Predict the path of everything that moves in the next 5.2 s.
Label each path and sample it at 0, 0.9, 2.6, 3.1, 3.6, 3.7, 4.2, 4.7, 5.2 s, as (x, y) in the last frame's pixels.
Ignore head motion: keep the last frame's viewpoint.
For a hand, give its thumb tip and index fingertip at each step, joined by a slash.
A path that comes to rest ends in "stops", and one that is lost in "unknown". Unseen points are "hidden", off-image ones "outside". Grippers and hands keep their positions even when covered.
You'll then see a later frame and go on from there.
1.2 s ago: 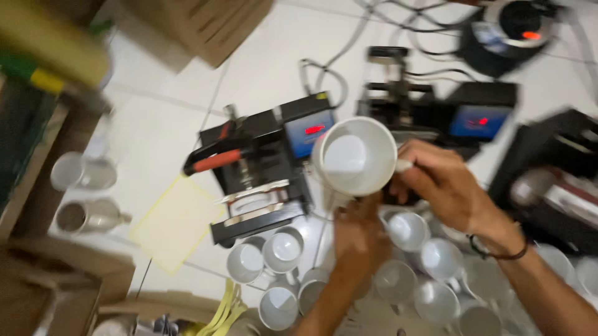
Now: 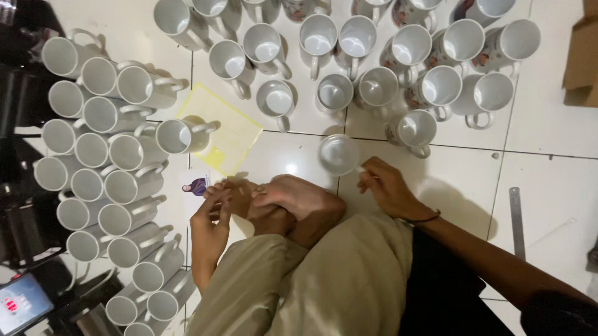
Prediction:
white ceramic mug: (339, 155) (257, 111) hidden hidden hidden hidden hidden hidden hidden
white ceramic mug: (64, 56) (64, 56) hidden outside outside outside outside outside outside
left hand: (228, 210)/(233, 197) (210, 221)/(215, 209) outside (17, 267)/(3, 273) (17, 261)/(6, 270) (18, 261)/(7, 270) (20, 262)/(11, 268) (19, 262)/(7, 272) (19, 262)/(5, 274)
right hand: (362, 177)/(360, 186) (374, 189)/(380, 191) unknown

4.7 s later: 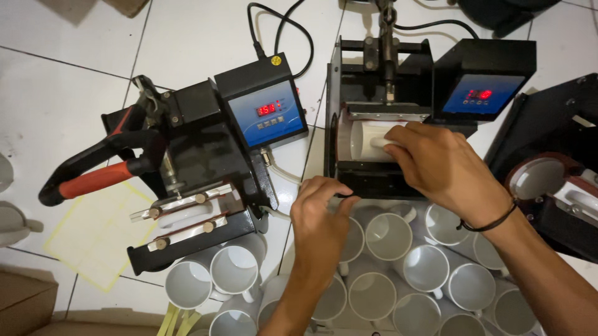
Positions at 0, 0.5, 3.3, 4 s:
white ceramic mug: (381, 141) (367, 140) (383, 153) (383, 153)
black mug press lever: (387, 17) (387, 17) hidden (437, 69)
right hand: (391, 152)/(401, 159) (379, 150)/(385, 151) unknown

